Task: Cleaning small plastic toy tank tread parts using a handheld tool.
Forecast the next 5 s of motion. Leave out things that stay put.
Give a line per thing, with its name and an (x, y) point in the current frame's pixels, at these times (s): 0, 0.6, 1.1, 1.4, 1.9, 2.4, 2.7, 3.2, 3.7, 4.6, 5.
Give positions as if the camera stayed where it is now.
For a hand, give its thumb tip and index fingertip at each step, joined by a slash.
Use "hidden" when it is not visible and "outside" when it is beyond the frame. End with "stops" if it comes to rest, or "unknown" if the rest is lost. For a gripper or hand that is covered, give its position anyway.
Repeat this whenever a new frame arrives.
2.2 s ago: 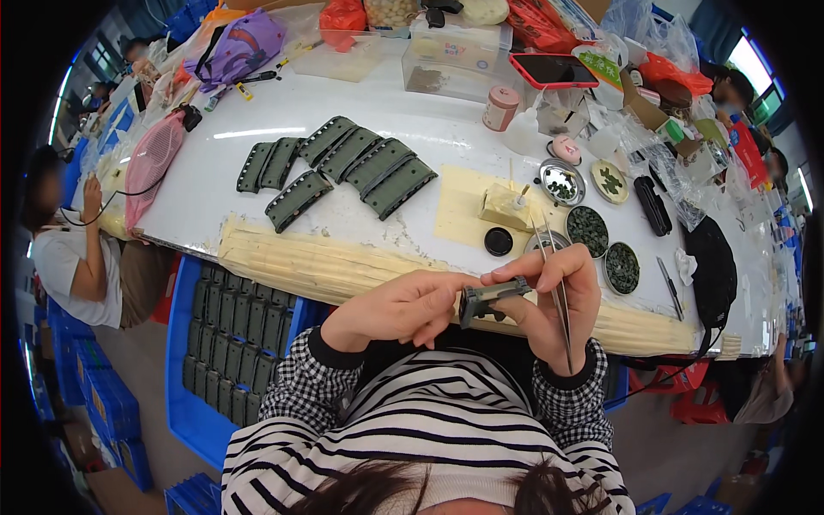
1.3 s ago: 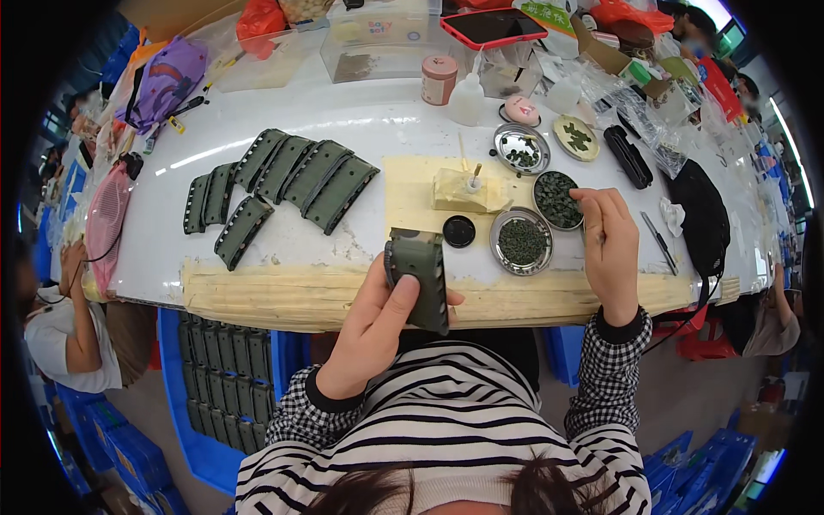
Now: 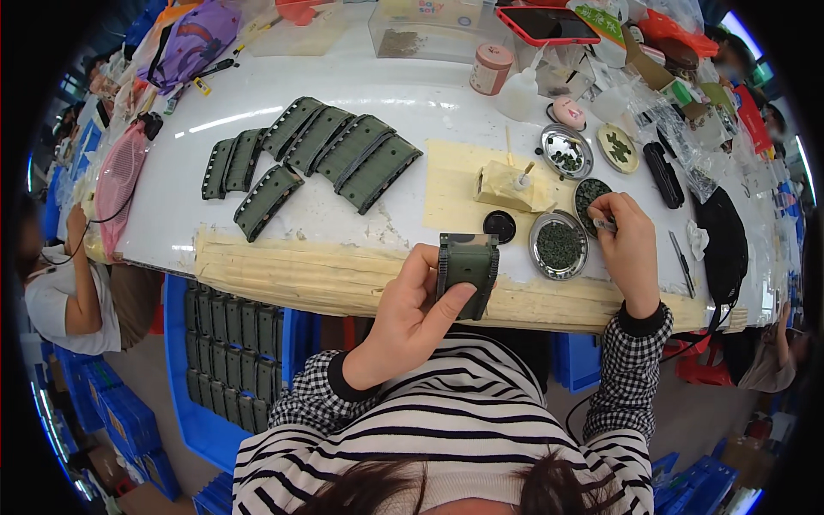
metal tweezers: (603, 224) (612, 216) (642, 219) (626, 236) (585, 275) (585, 291) (581, 287) (549, 314) (524, 336) (630, 274) (653, 258)
left hand: (460, 288)/(462, 259) (460, 283)/(459, 264) (454, 282)/(456, 261) (454, 280)/(456, 257) (458, 279)/(457, 261) (457, 283)/(459, 251) (460, 289)/(459, 263) (472, 296)/(453, 273) (474, 297)/(458, 277) (460, 295)/(460, 277) (456, 291)/(456, 271)
right hand: (605, 222)/(603, 207) (607, 215)/(609, 207) (625, 207)/(628, 197) (619, 216)/(621, 201) (522, 260)/(525, 244) (532, 247)/(525, 228) (515, 256)/(517, 240) (518, 263)/(519, 239) (522, 282)/(516, 247) (648, 246)/(653, 240) (638, 255)/(642, 247)

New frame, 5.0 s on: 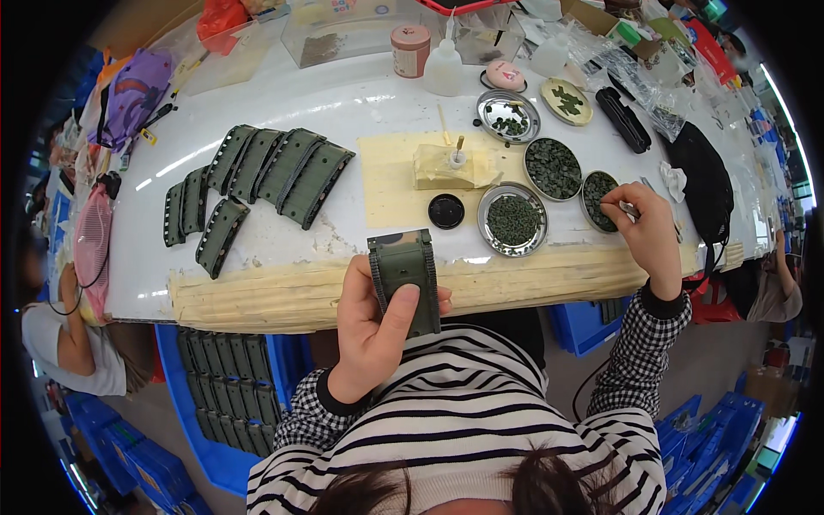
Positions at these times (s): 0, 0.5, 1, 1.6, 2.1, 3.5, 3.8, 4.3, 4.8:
green toy tank chassis: (404, 281) (406, 279) (413, 279) (436, 283) (436, 292) (425, 268) (404, 265) (402, 283) (411, 288)
metal tweezers: (627, 210) (639, 211) (598, 260) (538, 286) (507, 325) (569, 262) (535, 163) (580, 200) (538, 230)
thin glue applicator stick: (458, 147) (458, 147) (458, 147) (458, 147) (458, 147) (458, 147) (458, 147) (485, 141) (435, 219)
left hand: (408, 289)/(405, 268) (412, 288)/(409, 268) (413, 285)/(413, 250) (446, 296)/(428, 280) (451, 296)/(436, 278) (422, 286)/(417, 257) (406, 277)/(411, 241) (370, 245)/(425, 234) (381, 249)/(441, 236)
right hand: (611, 210)/(613, 201) (625, 199)/(626, 192) (545, 222)/(542, 207) (465, 260)/(464, 243) (463, 267)/(458, 250) (497, 220)/(508, 194) (498, 151)/(490, 128) (510, 139)/(511, 126) (467, 199)/(456, 193)

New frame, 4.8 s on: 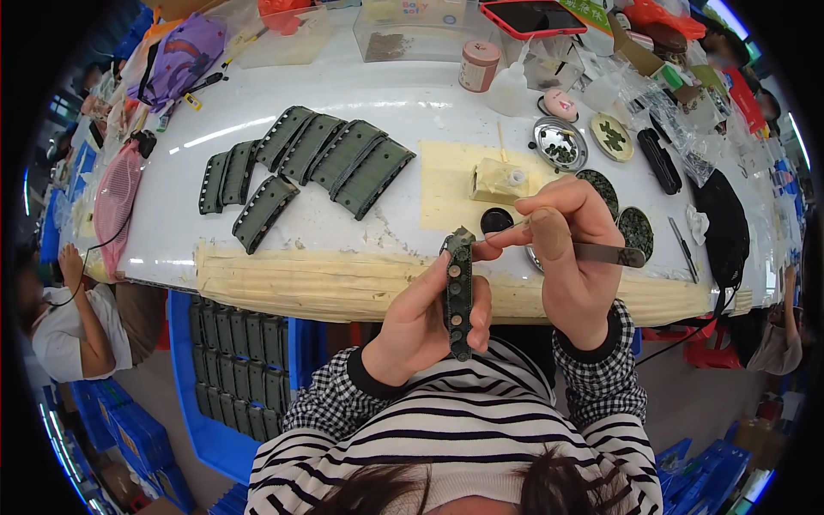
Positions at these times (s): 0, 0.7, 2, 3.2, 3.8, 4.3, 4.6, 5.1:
green toy tank chassis: (458, 291) (458, 289) (460, 278) (483, 280) (478, 282) (299, 237) stops
green toy tank chassis: (264, 214) (264, 214) (264, 214) (264, 214) (264, 214) (264, 214) (264, 214) (200, 238)
metal tweezers: (592, 252) (605, 234) (591, 264) (559, 346) (559, 356) (610, 334) (637, 320) (622, 268)
thin glue applicator stick: (506, 229) (533, 201) (506, 241) (528, 173) stops
left hand: (436, 250)/(493, 246) (431, 248)/(490, 238) (480, 299)/(447, 212) (458, 286)/(488, 256) (451, 290)/(474, 248) (312, 248)/(285, 213) (259, 226)/(224, 205) (197, 274)/(176, 244)
right hand: (537, 215)/(524, 208) (562, 186)/(547, 183) (534, 219)/(527, 214) (496, 304)/(503, 258) (502, 302)/(519, 255) (544, 274)/(553, 247) (652, 309)/(594, 246) (592, 255)/(593, 234)

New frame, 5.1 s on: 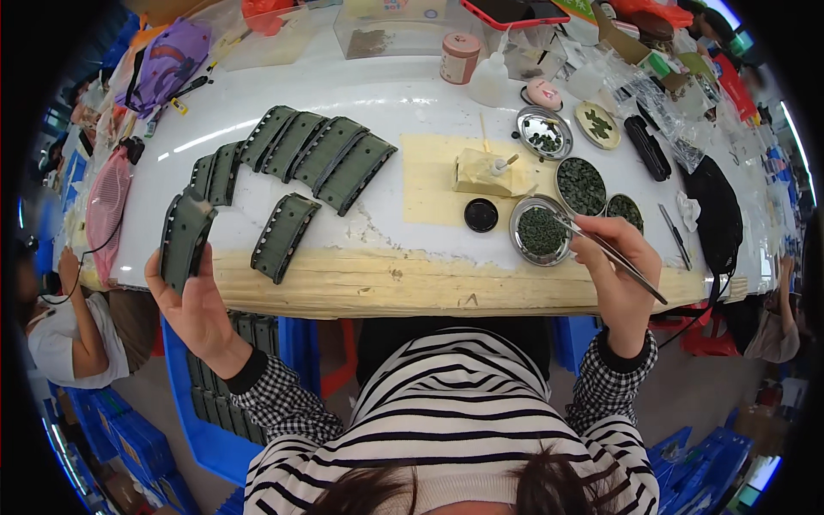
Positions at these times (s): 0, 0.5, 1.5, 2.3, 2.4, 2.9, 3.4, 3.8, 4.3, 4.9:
green toy tank chassis: (185, 241) (385, 264) (464, 284) (464, 279) (464, 280) (462, 279) (462, 280) (448, 265) (416, 258) (398, 255)
metal tweezers: (610, 255) (585, 218) (591, 243) (511, 345) (508, 345) (506, 343) (506, 342) (598, 239) (552, 216) (556, 222)
left hand: (185, 277)/(164, 248) (361, 268)/(377, 201) (448, 258)/(467, 273) (443, 241)/(461, 265) (442, 242)/(463, 264) (441, 243)/(461, 265) (442, 245)/(460, 267) (456, 270)/(422, 192) (415, 259)/(413, 209) (387, 244)/(394, 212)
right hand: (579, 242)/(579, 221) (553, 209)/(553, 206) (564, 234)/(536, 233) (465, 332)/(475, 296) (465, 329)/(474, 293) (470, 322)/(472, 292) (466, 328)/(474, 292) (560, 219)/(547, 208) (517, 209)/(505, 206) (521, 214)/(508, 207)

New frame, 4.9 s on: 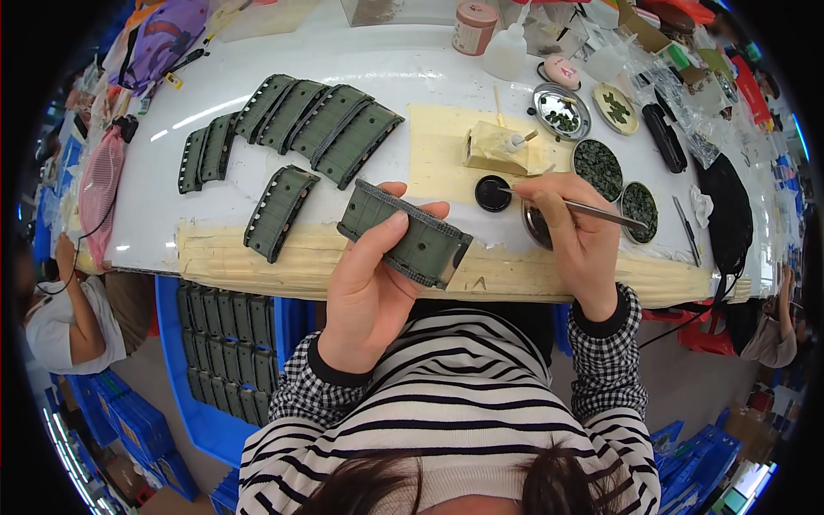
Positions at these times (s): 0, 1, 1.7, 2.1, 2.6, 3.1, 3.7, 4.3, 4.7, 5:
metal tweezers: (574, 206) (565, 265) (558, 280) (561, 283) (541, 304) (547, 310) (539, 315) (534, 323) (535, 321) (619, 221)
right hand: (537, 195)/(523, 187) (510, 259)/(496, 239) (502, 267)/(494, 248) (502, 270)/(495, 248) (490, 294)/(487, 259) (487, 294)/(484, 266) (482, 318)/(484, 273) (482, 303)/(483, 273) (489, 306)/(489, 274) (595, 197)/(583, 192)

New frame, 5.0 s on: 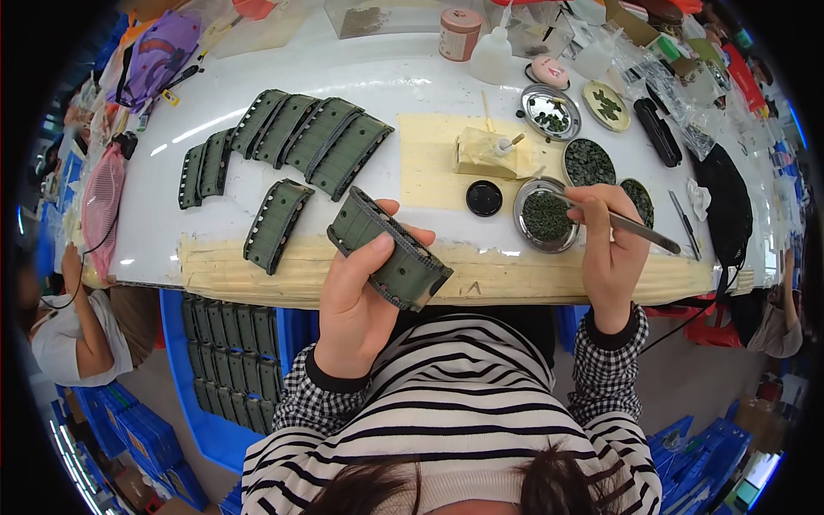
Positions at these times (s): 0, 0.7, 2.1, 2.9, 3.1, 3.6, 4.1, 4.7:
green toy tank chassis: (389, 250) (424, 258) (476, 274) (473, 272) (454, 258) (396, 232) (407, 231) (414, 232)
metal tweezers: (612, 220) (596, 198) (566, 283) (555, 299) (589, 230) (551, 207) (560, 298) (549, 298)
left hand: (373, 241)/(390, 204) (407, 243)/(411, 200) (451, 232)/(473, 256) (446, 232)/(468, 259) (452, 247)/(462, 215) (403, 230)/(385, 182) (402, 214)/(400, 187) (406, 213)/(414, 190)
right hand: (586, 198)/(574, 194) (566, 184)/(563, 181) (501, 293)/(498, 254) (494, 304)/(490, 263) (547, 214)/(528, 210) (505, 202)/(506, 197) (505, 296)/(486, 278) (493, 289)/(476, 275)

